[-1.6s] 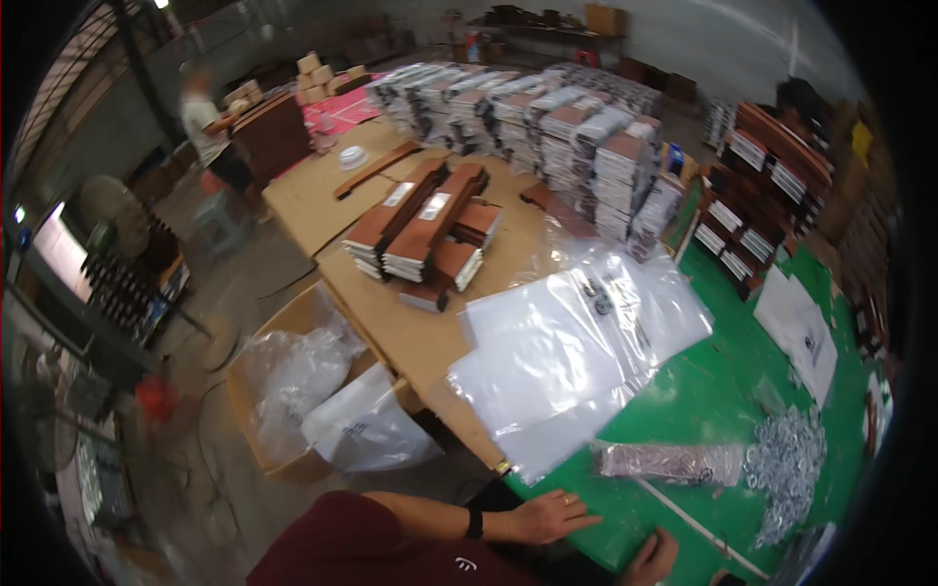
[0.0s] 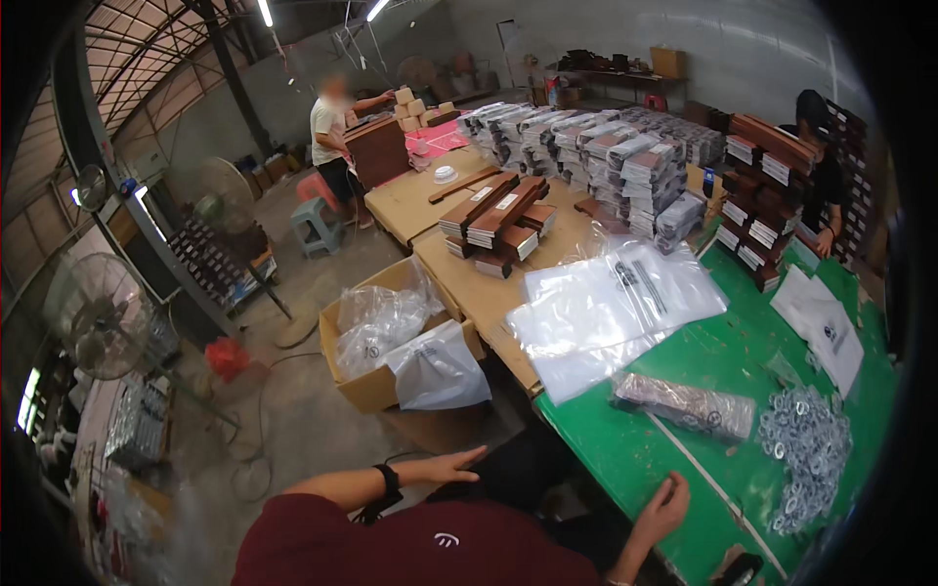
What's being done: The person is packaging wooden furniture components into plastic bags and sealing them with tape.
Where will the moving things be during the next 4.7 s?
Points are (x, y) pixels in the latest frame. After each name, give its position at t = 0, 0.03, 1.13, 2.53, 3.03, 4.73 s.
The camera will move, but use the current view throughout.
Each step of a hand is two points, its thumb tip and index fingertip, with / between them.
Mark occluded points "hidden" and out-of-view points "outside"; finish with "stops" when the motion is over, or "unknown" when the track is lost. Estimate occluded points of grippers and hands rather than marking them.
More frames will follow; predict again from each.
left hand: (474, 483)/(485, 449) (471, 479)/(478, 448) (403, 537)/(417, 522) (517, 462)/(534, 449) (528, 477)/(546, 467) (524, 476)/(541, 467)

